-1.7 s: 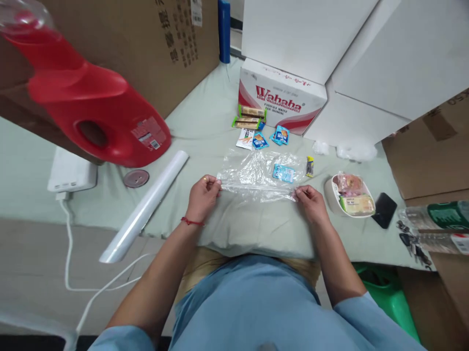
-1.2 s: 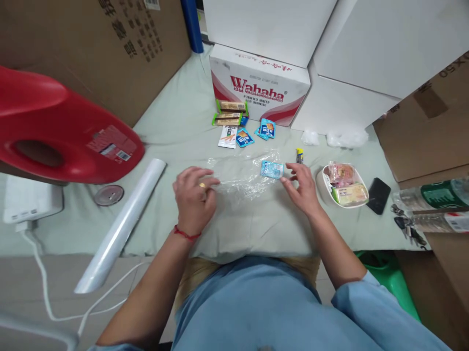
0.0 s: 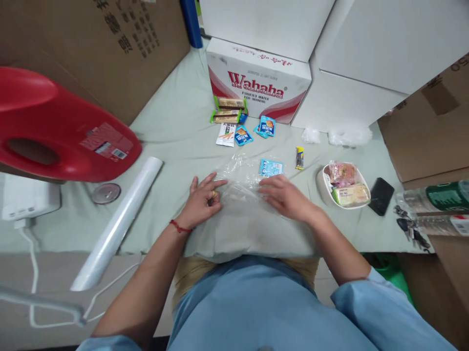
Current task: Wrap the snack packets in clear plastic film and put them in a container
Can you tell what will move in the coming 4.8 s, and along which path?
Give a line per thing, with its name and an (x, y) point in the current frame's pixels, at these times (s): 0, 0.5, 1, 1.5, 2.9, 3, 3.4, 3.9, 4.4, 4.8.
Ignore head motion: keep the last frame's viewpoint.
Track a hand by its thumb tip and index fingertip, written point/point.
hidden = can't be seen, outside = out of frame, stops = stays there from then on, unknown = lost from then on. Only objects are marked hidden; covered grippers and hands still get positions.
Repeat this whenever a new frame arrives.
clear plastic film sheet: (243, 183) (251, 194) (246, 193) (248, 194) (242, 203) stops
green-edged cracker packets: (229, 109) (229, 109) (229, 109) (229, 109) (227, 109) (229, 106) (232, 109) (238, 179) (241, 189) (236, 191)
left hand: (221, 205)/(211, 208) (220, 180)/(213, 189) (205, 202)/(212, 192) (225, 181)/(233, 177) (224, 196)/(226, 180) stops
right hand: (265, 200)/(256, 196) (233, 251)/(223, 239) (223, 254)/(212, 229) (216, 258)/(209, 236) (228, 117)/(225, 116) (235, 113)/(232, 111) (234, 108)/(239, 107) (243, 181)/(236, 173) (250, 188)/(247, 182) (237, 200)/(237, 195)

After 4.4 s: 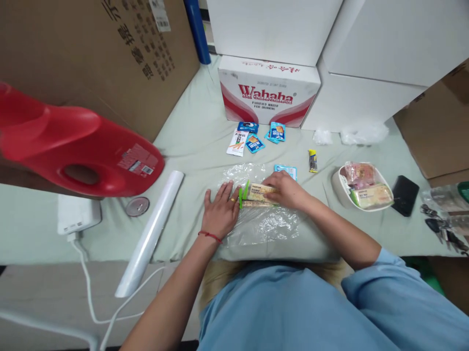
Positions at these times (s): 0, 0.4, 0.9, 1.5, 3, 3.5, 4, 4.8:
green-edged cracker packets: (258, 195) (252, 197) (253, 197) (251, 187) (253, 193) (252, 199) (256, 192) (255, 194)
left hand: (238, 201)/(241, 186) (238, 202)/(242, 187) (237, 202)/(242, 187) (239, 201)/(242, 187) (235, 200)/(237, 182) (234, 199)/(235, 181) (235, 197)/(235, 182) (210, 232)/(223, 221)
right hand: (266, 193)/(262, 188) (255, 206)/(254, 201) (261, 207)/(253, 192) (258, 192)/(251, 183) (257, 203)/(252, 186) (257, 207)/(250, 191) (261, 200)/(253, 183) (287, 232)/(281, 230)

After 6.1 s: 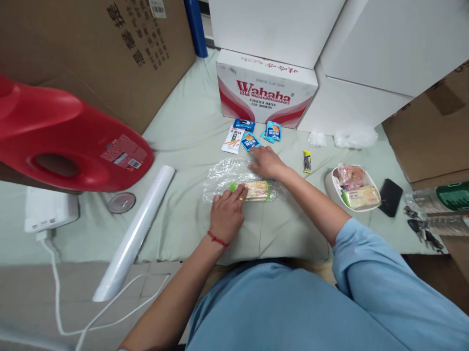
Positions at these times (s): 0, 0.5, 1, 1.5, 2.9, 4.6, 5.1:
clear plastic film sheet: (240, 181) (233, 189) (235, 193) (252, 191) (241, 190) (362, 184) (362, 186)
green-edged cracker packets: (251, 191) (249, 193) (246, 194) (253, 192) (241, 190) (362, 184) (362, 186)
left hand: (237, 203)/(249, 189) (237, 205)/(248, 192) (207, 186)/(204, 186) (245, 196)/(243, 189) (235, 221)/(246, 206) unknown
right hand: (253, 165)/(252, 152) (253, 190)/(243, 190) (251, 205)/(241, 197) (252, 207)/(247, 203) (250, 199)/(244, 192) (366, 187)/(375, 176) (369, 183)/(373, 179)

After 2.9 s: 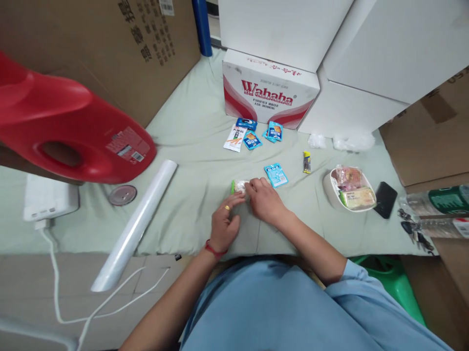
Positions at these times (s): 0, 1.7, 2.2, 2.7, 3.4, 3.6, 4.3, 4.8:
clear plastic film sheet: (242, 187) (358, 185) (358, 187) (363, 186) stops
green-edged cracker packets: (242, 187) (358, 185) (358, 187) (363, 186) stops
small crumpled wad of plastic film: (318, 141) (318, 141) (318, 141) (318, 141) (316, 141) (313, 147) (296, 172) (307, 147)
right hand: (250, 196)/(244, 189) (363, 188)/(371, 178) (365, 184)/(369, 181) (390, 189)/(393, 184) (318, 143)/(315, 141) unknown

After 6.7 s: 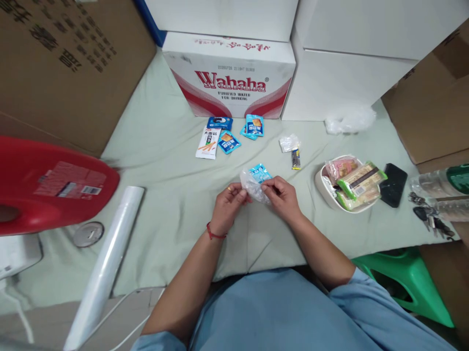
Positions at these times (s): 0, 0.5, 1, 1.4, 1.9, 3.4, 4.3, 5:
clear plastic film sheet: (254, 187) (250, 187) (255, 180) (255, 183) (247, 192) (250, 195) (243, 207) (240, 211)
left hand: (246, 190)/(247, 190) (251, 192)/(248, 197) (263, 204)/(254, 196) (244, 188)/(242, 189) (248, 194)/(232, 179) (232, 184)/(223, 183) (209, 203)/(198, 208) (194, 216)/(196, 221)
right hand: (262, 186)/(260, 189) (254, 197)/(256, 191) (258, 189)/(261, 192) (264, 186)/(266, 186) (260, 189)/(263, 190) (274, 187)/(278, 189) (279, 181)/(281, 182) (286, 186)/(286, 184)

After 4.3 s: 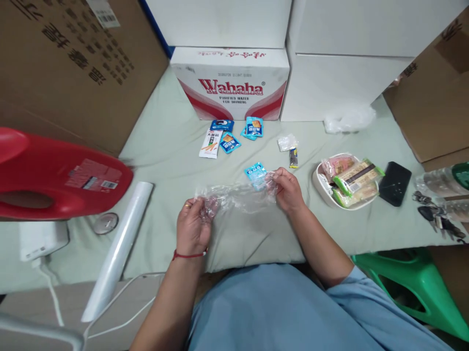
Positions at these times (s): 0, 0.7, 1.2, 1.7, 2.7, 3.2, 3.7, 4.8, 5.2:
clear plastic film sheet: (238, 202) (236, 206) (234, 209) (242, 207) (251, 207) (251, 208) (246, 220) (253, 207) (242, 209)
left hand: (207, 197)/(198, 202) (193, 209)/(196, 214) (198, 210)/(201, 214) (207, 210)/(210, 210) (217, 222)/(223, 222) (228, 236)/(227, 226) (220, 236)/(225, 228) (233, 215)/(230, 216) (203, 213)/(199, 217)
right hand: (272, 177)/(275, 179) (280, 183)/(281, 181) (250, 213)/(247, 214) (262, 221)/(254, 222) (272, 210)/(271, 212) (271, 212)/(266, 203) (253, 208)/(254, 212) (286, 184)/(294, 190) (286, 175)/(289, 180)

